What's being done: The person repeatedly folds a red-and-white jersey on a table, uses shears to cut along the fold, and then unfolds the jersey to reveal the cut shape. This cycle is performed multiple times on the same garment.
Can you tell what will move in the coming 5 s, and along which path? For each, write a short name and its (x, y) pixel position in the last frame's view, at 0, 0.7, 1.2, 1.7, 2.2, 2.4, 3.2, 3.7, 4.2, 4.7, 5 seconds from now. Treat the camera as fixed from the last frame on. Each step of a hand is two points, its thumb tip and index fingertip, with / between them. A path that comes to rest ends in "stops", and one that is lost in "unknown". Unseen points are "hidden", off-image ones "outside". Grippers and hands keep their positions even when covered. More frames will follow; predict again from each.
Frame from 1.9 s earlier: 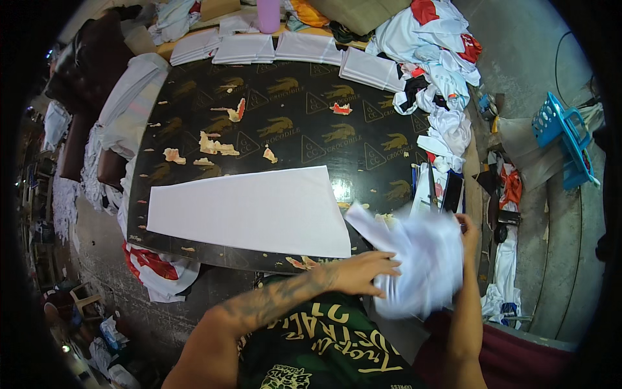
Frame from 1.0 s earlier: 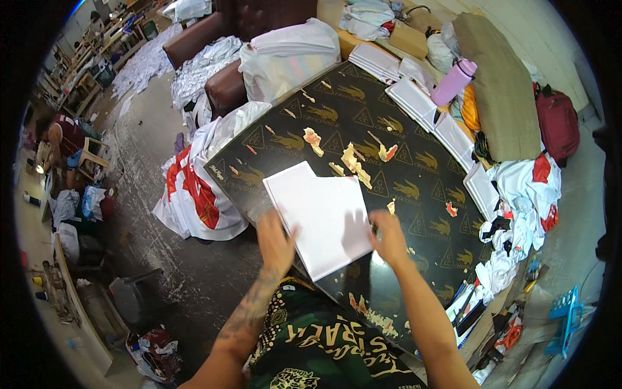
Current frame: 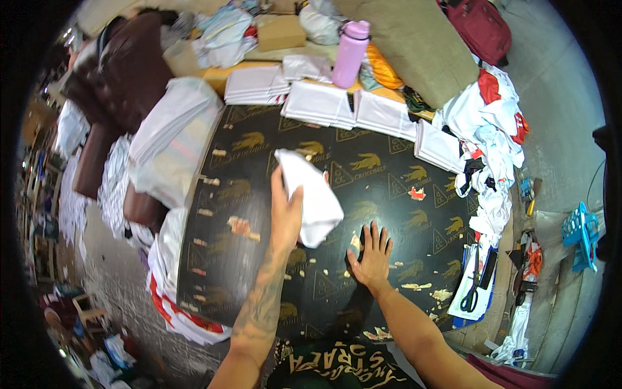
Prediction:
white tapered sleeve fabric piece: (311, 197) (254, 84) stops
red-and-white jersey fabric sheet: (481, 100) (481, 100) (481, 100) (494, 100) (488, 199) (446, 314) (310, 282) (303, 271) (315, 247) (324, 247) (329, 265)
large dark-handled shears: (472, 289) (472, 289) (472, 289) (472, 289) (472, 289) (472, 289) (472, 289) (472, 289) (472, 289) (470, 277) (442, 349)
left hand: (300, 190)/(284, 167) (289, 104)/(279, 87) (378, 208)/(369, 184) (374, 211)/(361, 186) (392, 196)/(378, 172) (428, 362)/(452, 307) (237, 254)/(220, 238) (234, 227)/(216, 201) (269, 175)/(252, 150) (367, 346)/(373, 332) (359, 334)/(356, 332)
right hand: (351, 252)/(368, 228) (344, 262)/(362, 235) (449, 167)/(447, 169) (508, 100)/(505, 102) (438, 333)/(434, 331) (470, 365)/(471, 351) (398, 274)/(417, 245) (354, 320)/(373, 295) (430, 248)/(448, 226) (462, 295)/(468, 290) (436, 354)/(436, 350)

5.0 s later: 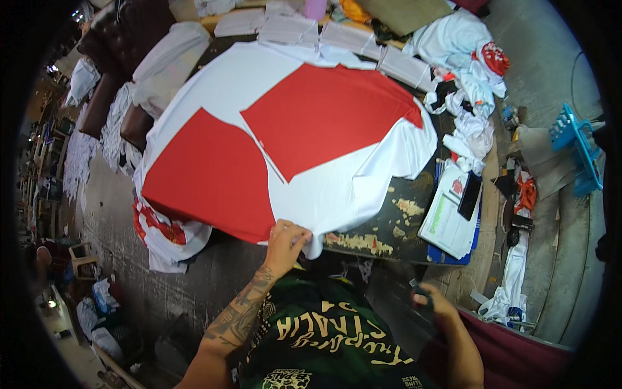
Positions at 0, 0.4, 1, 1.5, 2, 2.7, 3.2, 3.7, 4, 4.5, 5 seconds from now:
red-and-white jersey fabric sheet: (277, 148) (277, 157) (270, 159) (261, 157) (253, 146) (191, 182) (222, 185) (242, 208) (212, 143) (266, 167) (281, 145)
red-and-white jersey fabric panel: hidden hidden hidden hidden hidden (321, 123) (332, 192) (470, 123) stops
large dark-handled shears: (416, 290) (344, 260) (306, 210) (274, 164) (240, 114) (390, 173) (450, 218) stops
left hand: (307, 238)/(305, 236) (317, 253)/(317, 249) (317, 264)/(319, 255) (314, 250)/(316, 249) (289, 200)/(291, 209) (251, 123)/(238, 109) (311, 204)/(310, 192) (197, 202)/(209, 181) (205, 86)/(196, 73) (220, 170)/(206, 150) (243, 68)/(237, 54)
right hand: (408, 295)/(409, 292) (343, 289)/(361, 293) (306, 239)/(327, 250) (271, 189)/(299, 204) (233, 132)/(258, 147) (373, 180)/(387, 188) (371, 238)/(394, 212) (335, 174)/(347, 142) (299, 193)/(299, 194) (346, 209)/(359, 194) (346, 76)/(358, 58)

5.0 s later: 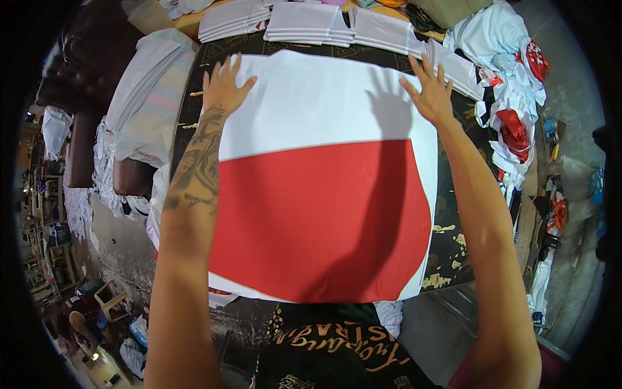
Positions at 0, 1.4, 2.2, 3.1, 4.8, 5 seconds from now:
red-and-white jersey fabric sheet: (321, 175) (330, 191) (320, 181) (321, 183) (327, 179) (326, 174)
left hand: (253, 84)/(239, 64) (203, 149)/(202, 154) (219, 115)/(211, 113) (222, 250)/(197, 242) (307, 223)/(305, 207) (397, 267)/(412, 256)
right hand: (399, 91)/(410, 65) (478, 193)/(476, 201) (434, 127)/(437, 136) (437, 250)/(442, 254) (419, 264)/(425, 255) (471, 199)/(473, 197)

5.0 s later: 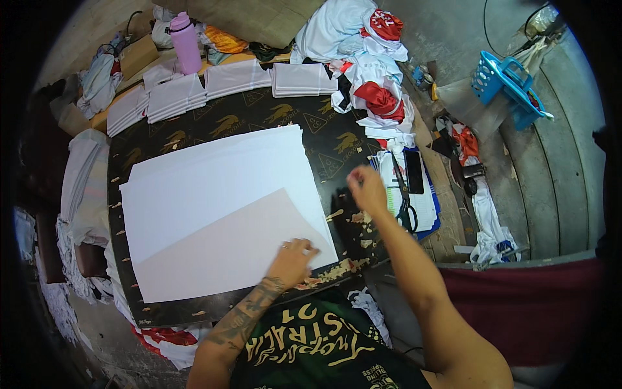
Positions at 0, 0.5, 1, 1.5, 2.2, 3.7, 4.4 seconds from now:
red-and-white jersey fabric sheet: (228, 214) (226, 222) (225, 217) (213, 146) stops
red-and-white jersey fabric panel: (381, 103) (379, 105) (387, 151) outside (252, 357) (204, 228) (226, 228)
left hand: (309, 268)/(317, 252) (171, 287)/(157, 278) (156, 213)/(151, 197) unknown
right hand: (350, 179)/(354, 177) (374, 89)/(379, 86) unknown

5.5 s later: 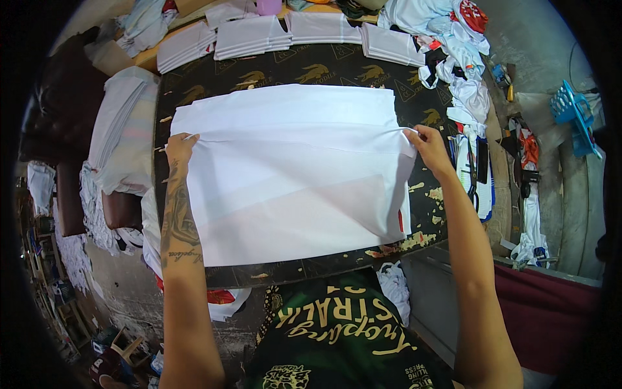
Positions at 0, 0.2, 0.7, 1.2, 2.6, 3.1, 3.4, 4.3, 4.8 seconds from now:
red-and-white jersey fabric panel: (296, 190) (295, 182) (294, 177) (297, 173) (302, 172) (337, 172) (327, 164) (293, 177) (267, 176)
left hand: (196, 135)/(190, 139) (197, 128)/(190, 131) (220, 132)/(207, 119) (365, 159)/(359, 134) (311, 185)/(305, 167) (364, 119)/(372, 119) (373, 129)/(386, 116) (228, 188)/(220, 174) (195, 252)/(192, 254)
right hand: (405, 133)/(412, 145) (391, 121)/(400, 133) (392, 126)/(398, 129) (396, 226)/(405, 227) (398, 225)/(400, 220) (406, 239)/(412, 244) (402, 234)/(409, 241) (390, 201)/(388, 188) (363, 225)/(369, 225)

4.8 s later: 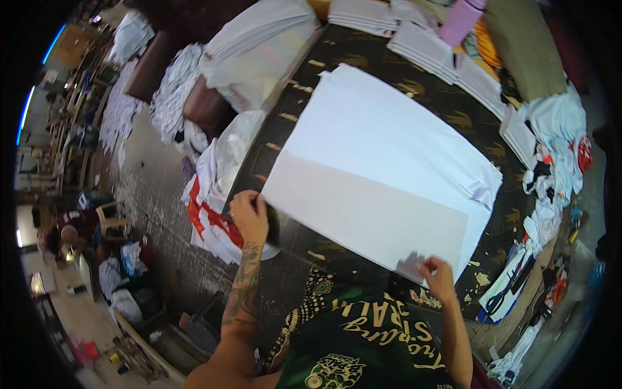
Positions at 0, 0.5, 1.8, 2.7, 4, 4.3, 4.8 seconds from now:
red-and-white jersey fabric panel: (379, 177) (378, 184) (413, 202) (431, 214) (428, 214) (421, 208) (409, 193)
large dark-handled shears: (507, 290) (507, 290) (505, 284) (413, 342) (443, 306) (445, 296) (448, 272)
left hand: (265, 194)/(260, 194) (265, 191)/(258, 192) (403, 281)/(411, 273) (425, 282)/(434, 277) (417, 292)/(427, 289) (417, 293)/(427, 290) (414, 296)/(421, 290)
right hand: (420, 266)/(423, 269) (415, 270)/(408, 277) (484, 296)/(494, 294) (391, 362)/(390, 359) (415, 327)/(424, 336) (418, 317)/(423, 326) (419, 293)/(418, 302)

